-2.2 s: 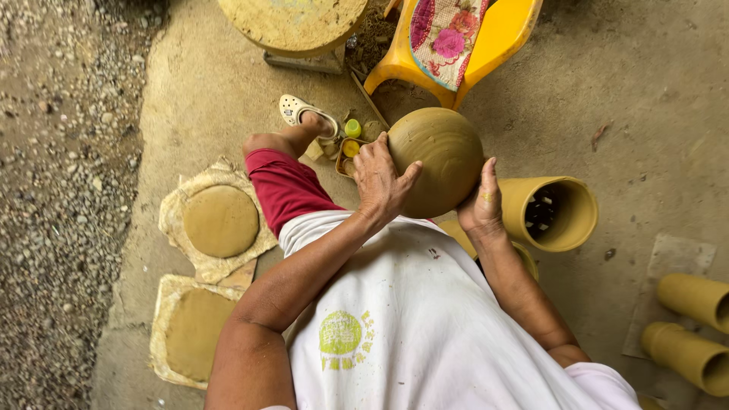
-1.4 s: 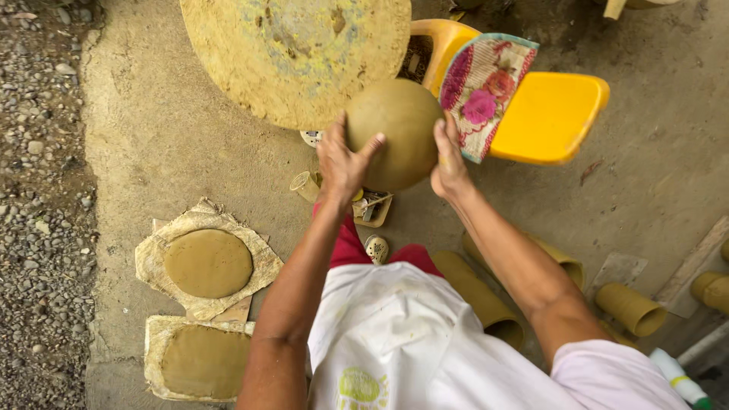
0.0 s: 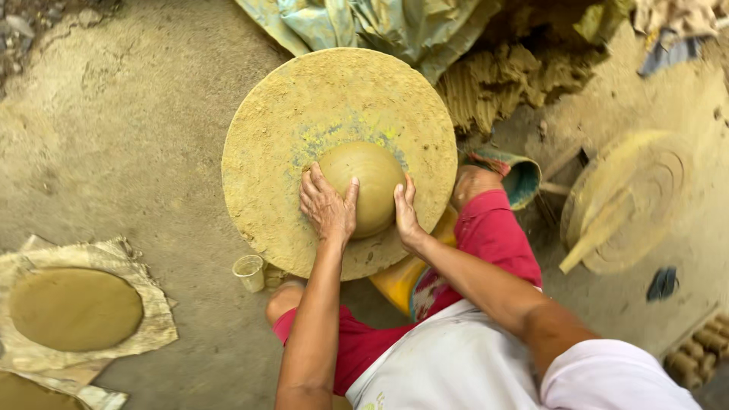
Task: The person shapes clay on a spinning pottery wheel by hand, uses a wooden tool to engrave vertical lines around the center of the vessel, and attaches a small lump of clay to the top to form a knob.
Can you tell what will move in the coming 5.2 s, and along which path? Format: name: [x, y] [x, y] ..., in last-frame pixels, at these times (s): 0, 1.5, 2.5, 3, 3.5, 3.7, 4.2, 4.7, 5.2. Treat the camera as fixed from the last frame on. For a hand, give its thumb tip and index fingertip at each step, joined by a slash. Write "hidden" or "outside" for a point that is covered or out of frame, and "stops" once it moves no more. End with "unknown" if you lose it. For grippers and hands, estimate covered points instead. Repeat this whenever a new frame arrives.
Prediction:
dome-shaped clay vessel: [359, 188] [329, 163] [321, 151] [323, 152] [344, 176] [361, 162] [377, 150] stops
left hand: [357, 180]/[312, 163] [277, 214]/[245, 179] [279, 194]/[258, 156] [289, 181]/[249, 162] [268, 346]/[280, 340] [294, 366]/[294, 363] [357, 269]/[354, 270] [350, 275]/[347, 276] [353, 278]/[355, 276]
right hand: [401, 184]/[406, 172] [370, 97]/[351, 66] [361, 114]/[347, 82] [358, 107]/[341, 74] [336, 151]/[353, 139] [362, 120]/[372, 117] [368, 127]/[372, 109] [375, 121]/[373, 84] [371, 122]/[366, 81]

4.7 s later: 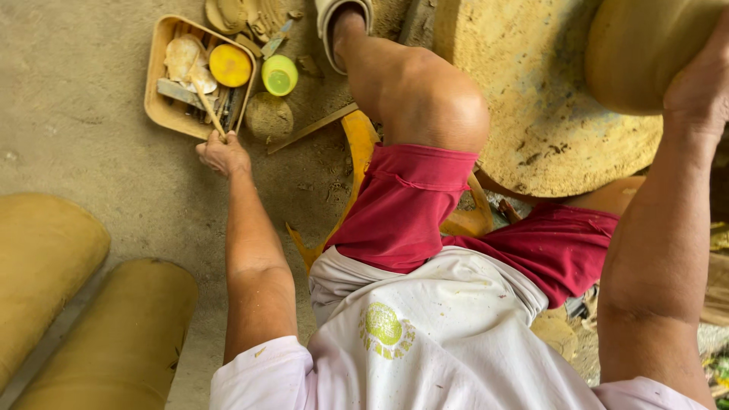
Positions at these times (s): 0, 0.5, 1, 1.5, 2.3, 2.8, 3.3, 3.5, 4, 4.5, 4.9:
dome-shaped clay vessel: [649, 51] [641, 55] [642, 55] [643, 56] [637, 88] stops
round clay-caked pottery wheel: [558, 91] [558, 91] [558, 91] [558, 91] [558, 91] [558, 91] [591, 111] [591, 116] [662, 154] outside outside
short thin wooden carving tool: hidden hidden hidden hidden hidden [551, 258] [652, 230] [647, 215] [648, 127] [653, 110] [620, 132]
long wooden stick: [211, 113] [209, 117] [218, 117] hidden hidden [268, 183] stops
left hand: [233, 133]/[227, 130] [232, 140]/[236, 141] [211, 144]/[204, 145] [243, 24]/[239, 6] [350, 130]/[347, 126] [544, 257]/[550, 250] [482, 201]/[504, 162] [460, 201]/[487, 164] [467, 206]/[495, 169] stops

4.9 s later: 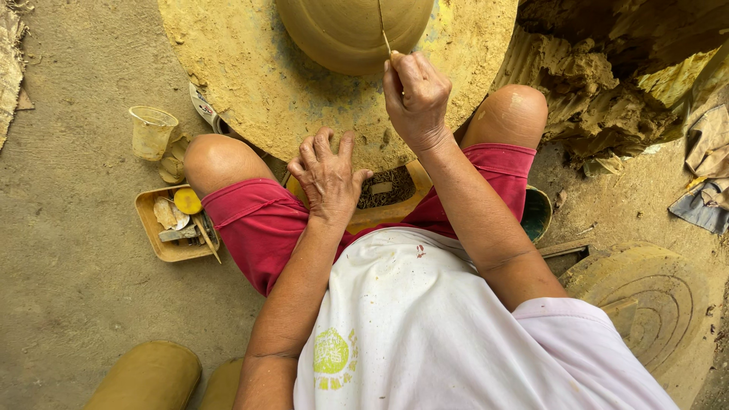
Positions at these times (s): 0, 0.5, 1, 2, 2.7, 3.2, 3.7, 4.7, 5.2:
short thin wooden carving tool: [387, 43] [382, 8] outside [398, 38] [387, 8] outside outside outside [387, 26]
right hand: [391, 58]/[393, 63] [393, 21]/[393, 33] [386, 2]/[388, 16] [406, 46]/[405, 59] [396, 22]/[395, 40] [405, 7]/[403, 23] [409, 4]/[405, 24] [394, 11]/[393, 29] [394, 36]/[394, 54]

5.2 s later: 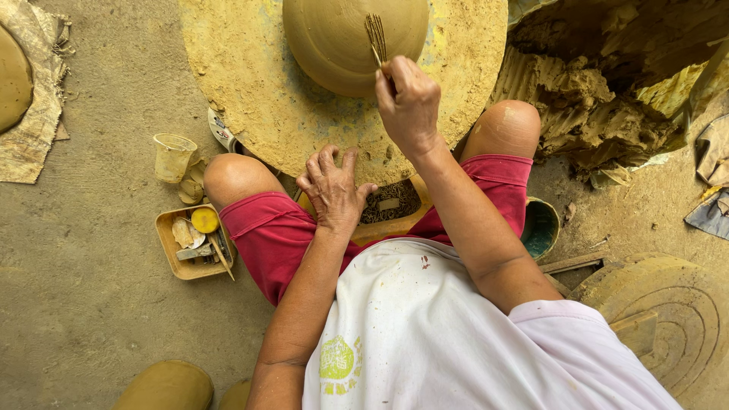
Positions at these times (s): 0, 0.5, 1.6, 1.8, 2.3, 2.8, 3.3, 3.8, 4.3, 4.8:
short thin wooden carving tool: [377, 58] [381, 80] [387, 41] [375, 24] [373, 34] [373, 23] [384, 27] [388, 48] [392, 33] [387, 38]
left hand: [376, 189]/[354, 153] [375, 189]/[352, 152] [375, 188]/[353, 152] [374, 190]/[353, 153] [375, 189]/[354, 152] [375, 189]/[354, 153] [375, 191]/[354, 154] [361, 176]/[339, 130] [346, 184]/[331, 131] [340, 183]/[328, 133]
right hand: [384, 66]/[385, 81] [388, 82]/[389, 96] [394, 38]/[393, 55] [386, 31]/[386, 48] [381, 35]/[381, 52] [388, 30]/[388, 47] [395, 30]/[393, 46] [399, 53]/[400, 70] [398, 43]/[400, 56] [394, 47]/[396, 59]

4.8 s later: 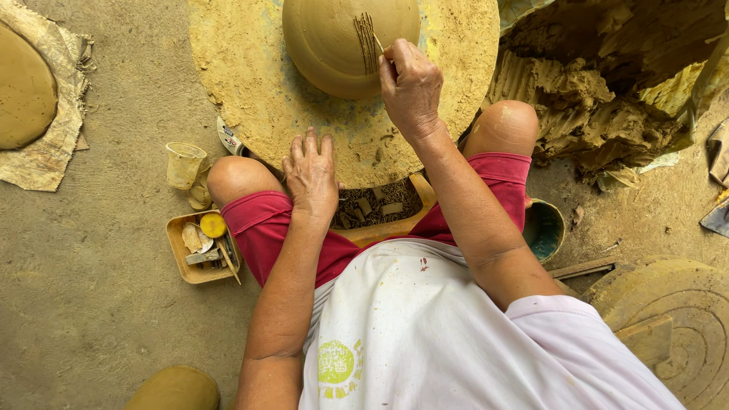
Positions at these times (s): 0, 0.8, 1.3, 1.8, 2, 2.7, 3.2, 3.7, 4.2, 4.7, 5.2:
short thin wooden carving tool: [379, 44] [386, 77] [382, 65] [381, 66] [378, 55] [376, 56] [347, 129] hidden hidden hidden hidden
left hand: [338, 185]/[326, 136] [336, 183]/[326, 133] [335, 184]/[325, 134] [336, 184]/[326, 135] [338, 183]/[326, 134] [337, 184]/[326, 134] [344, 159]/[314, 120] [193, 242]/[190, 240] [189, 191]/[187, 193] [220, 197]/[219, 195] [148, 186]/[166, 206]
right hand: [386, 52]/[389, 64] [393, 81]/[394, 94] [392, 77]/[393, 91] [387, 60]/[390, 76] [388, 60]/[390, 76] [385, 62]/[386, 77] [355, 133]/[363, 132] [378, 146]/[375, 132] [455, 125]/[459, 116] [550, 164]/[552, 156] [616, 247]/[618, 239]

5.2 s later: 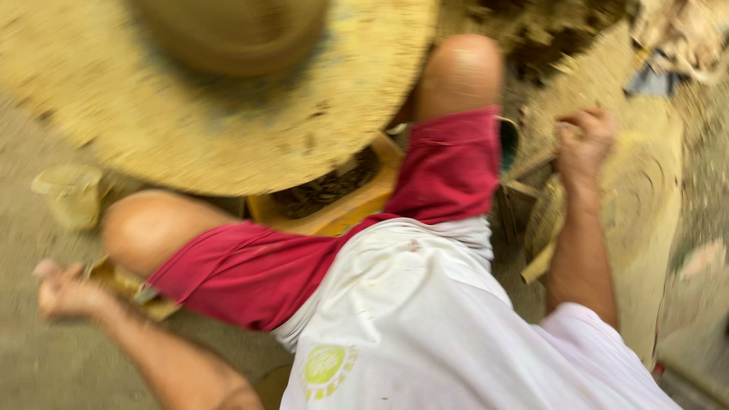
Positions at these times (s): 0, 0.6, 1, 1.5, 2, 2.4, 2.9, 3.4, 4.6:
left hand: [33, 261]/[73, 271] [124, 182]/[126, 178] [168, 141]/[168, 129] [170, 109]/[160, 106] [165, 103]/[154, 102] [168, 95]/[157, 95] [208, 98]/[166, 66] [431, 140]/[431, 107] [389, 156]/[383, 134]
right hand: [561, 129]/[562, 121] [481, 153]/[477, 152] [484, 142]/[477, 140] outside outside outside [291, 143]/[242, 100] outside outside

